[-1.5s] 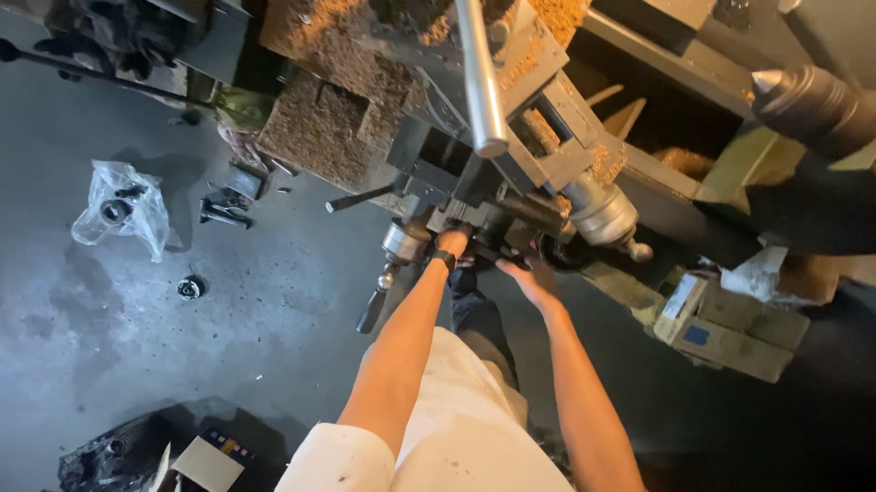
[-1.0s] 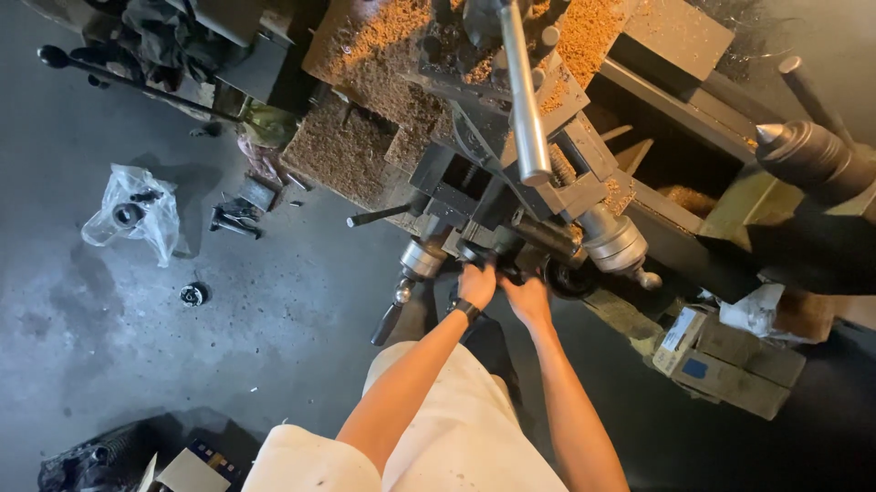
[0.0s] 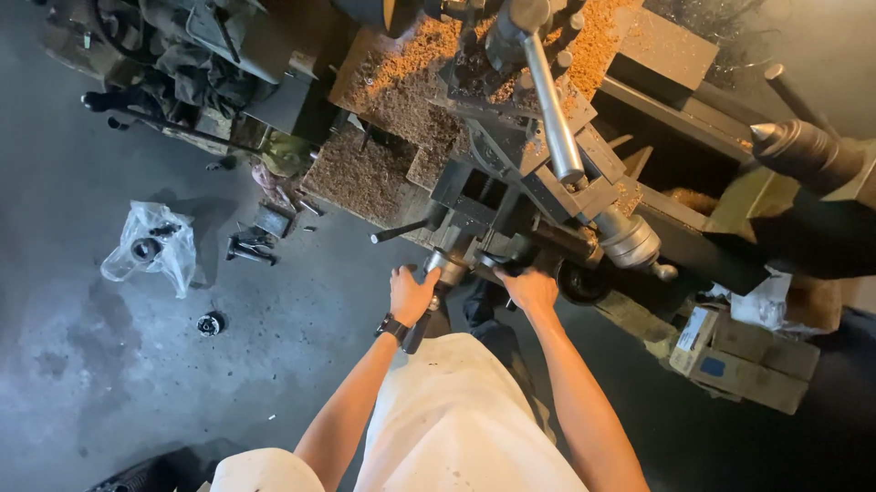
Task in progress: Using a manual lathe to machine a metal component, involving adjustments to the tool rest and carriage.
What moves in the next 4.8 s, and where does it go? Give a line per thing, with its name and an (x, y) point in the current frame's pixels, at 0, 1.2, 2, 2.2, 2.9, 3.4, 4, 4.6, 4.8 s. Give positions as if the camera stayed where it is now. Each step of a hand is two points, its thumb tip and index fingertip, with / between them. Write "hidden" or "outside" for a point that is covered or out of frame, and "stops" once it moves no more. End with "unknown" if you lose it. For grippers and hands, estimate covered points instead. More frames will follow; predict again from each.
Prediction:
silver cross-slide dial with crank handle: (441, 273) (441, 276) (440, 275) (441, 275) (443, 275) (445, 274) (448, 275) (472, 275) (472, 275)
left hand: (436, 271)/(413, 267) (447, 282)/(435, 289) (451, 285)/(439, 288) (452, 286)/(440, 288) (455, 288)/(446, 290) (457, 288)/(447, 292) (458, 285)/(448, 288) (479, 275)/(464, 250) (505, 296)/(504, 273)
right hand: (494, 271)/(525, 280) (483, 263)/(508, 270) (479, 259)/(503, 264) (479, 259)/(503, 265) (477, 261)/(500, 269) (477, 259)/(501, 271) (513, 264)/(526, 284) (533, 278)/(539, 271) (533, 280)/(535, 275)

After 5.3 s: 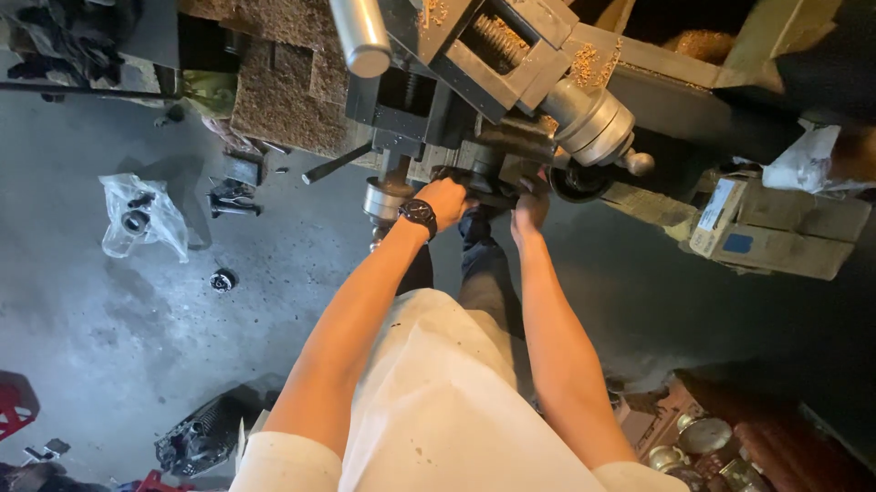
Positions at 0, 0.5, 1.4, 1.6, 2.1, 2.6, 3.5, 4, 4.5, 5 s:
left hand: (474, 203)/(458, 201) (489, 208)/(479, 191) (468, 205)/(463, 189) (471, 207)/(459, 195) (487, 206)/(469, 199) (493, 208)/(488, 191) (486, 209)/(463, 202) (488, 208)/(480, 205) (465, 209)/(454, 194) (477, 207)/(459, 198)
right hand: (524, 183)/(535, 163) (517, 188)/(517, 190) (515, 194)/(507, 186) (520, 188)/(506, 183) (504, 188)/(512, 185) (508, 188)/(509, 183) (514, 197)/(514, 195) (502, 187)/(510, 177) (513, 198)/(511, 192) (521, 188)/(513, 186)

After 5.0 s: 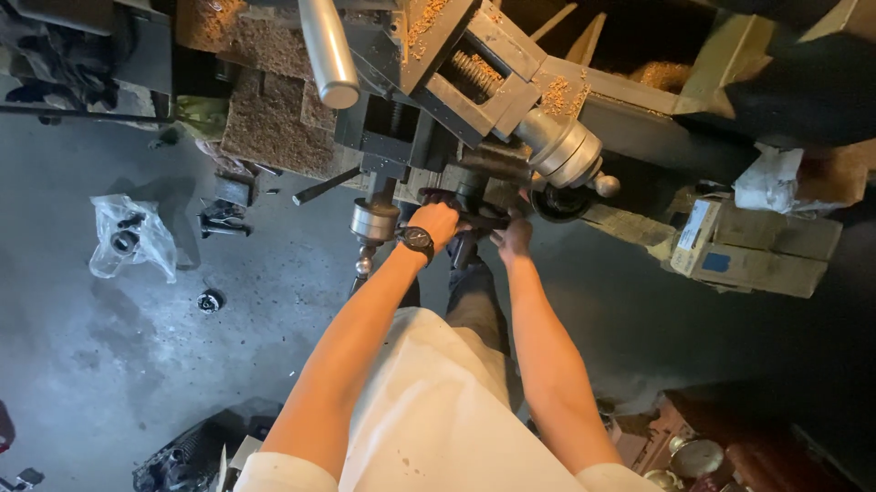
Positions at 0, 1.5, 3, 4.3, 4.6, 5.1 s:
black carriage handwheel: (464, 213) (464, 217) (445, 215) (460, 204) stops
left hand: (468, 226)/(451, 217) (470, 232)/(456, 227) (386, 244)/(369, 220) (477, 210)/(471, 223) (489, 202)/(451, 218) (466, 199)/(450, 211)
right hand: (512, 207)/(504, 206) (515, 205)/(514, 195) (509, 209)/(515, 190) (486, 223)/(493, 203) (483, 220)/(489, 208) (491, 225)/(505, 194)

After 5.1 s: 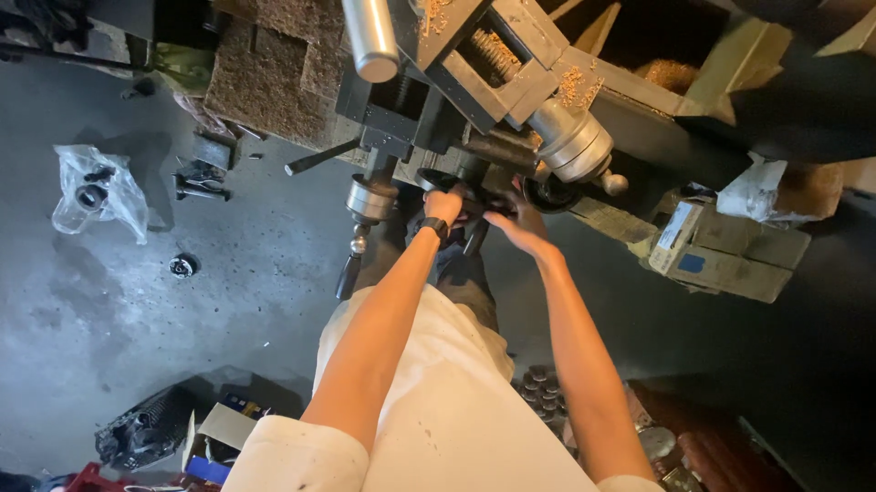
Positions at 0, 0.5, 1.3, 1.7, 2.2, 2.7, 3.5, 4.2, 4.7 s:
black carriage handwheel: (464, 195) (462, 192) (466, 197) (465, 193) (465, 195) (464, 195) (475, 202) (486, 197) (481, 206)
left hand: (462, 184)/(442, 196) (457, 190)/(459, 202) (452, 179)/(437, 194) (460, 184)/(429, 184) (461, 184)/(424, 175) (461, 190)/(452, 193) (469, 178)/(455, 183) (491, 190)/(481, 199) (468, 176)/(468, 183)
right hand: (486, 214)/(503, 183) (473, 209)/(491, 199) (485, 217)/(502, 191) (472, 210)/(484, 194) (483, 212)/(498, 198) (479, 212)/(494, 200) (499, 219)/(513, 207) (486, 212)/(507, 212) (501, 221)/(516, 212)

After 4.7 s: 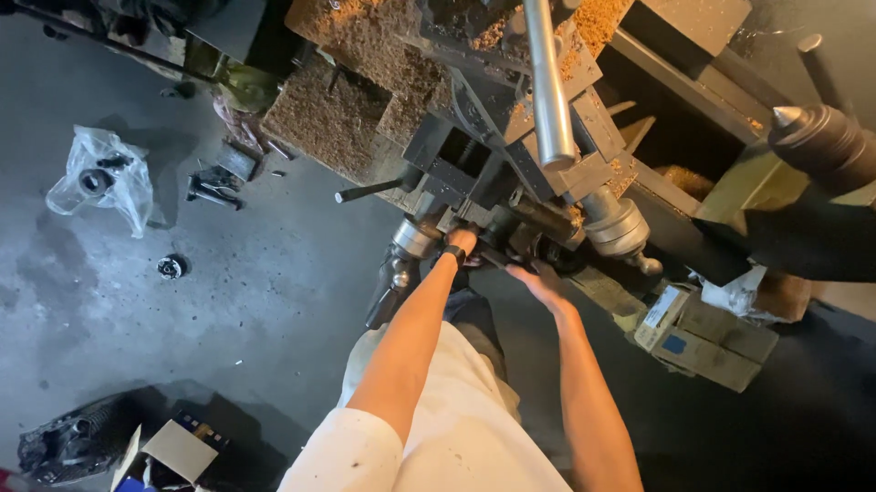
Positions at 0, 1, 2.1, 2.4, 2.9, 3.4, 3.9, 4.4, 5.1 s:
black carriage handwheel: (486, 251) (492, 248) (497, 247) (497, 245) (494, 244) (488, 243) (513, 226) (468, 232) (467, 236)
silver cross-slide dial with crank handle: (412, 243) (429, 249) (431, 251) (432, 251) (432, 253) (416, 238) (401, 230) stops
left hand: (473, 222)/(471, 227) (454, 263)/(449, 242) (447, 267)/(431, 259) (447, 267)/(438, 257) (448, 268)/(440, 260) (441, 254)/(424, 261) (487, 242)/(473, 214) (469, 250)/(465, 246) (483, 255)/(474, 244)
right hand: (509, 268)/(519, 262) (499, 258)/(524, 259) (471, 240)/(500, 248) (473, 237)/(495, 242) (473, 233)/(492, 238) (519, 232)/(521, 242) (529, 225)/(528, 225) (534, 250)/(534, 249) (509, 249)/(513, 231)

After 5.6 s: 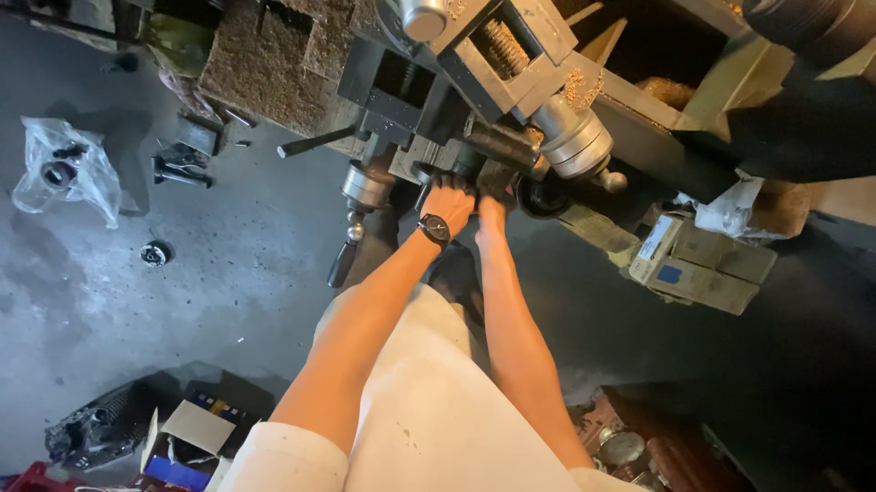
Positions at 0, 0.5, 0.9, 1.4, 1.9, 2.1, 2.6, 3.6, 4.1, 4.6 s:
left hand: (465, 204)/(465, 193) (468, 203)/(465, 194) (454, 203)/(437, 197) (465, 205)/(455, 203) (468, 204)/(463, 200) (467, 201)/(463, 197) (462, 203)/(451, 190) (467, 205)/(462, 195) (450, 198)/(443, 186) (461, 201)/(451, 192)
right hand: (484, 183)/(494, 172) (498, 184)/(503, 178) (501, 184)/(499, 176) (502, 186)/(492, 190) (491, 176)/(496, 166) (496, 176)/(494, 167) (495, 183)/(495, 170) (490, 173)/(492, 164) (491, 188)/(488, 186) (496, 193)/(488, 185)

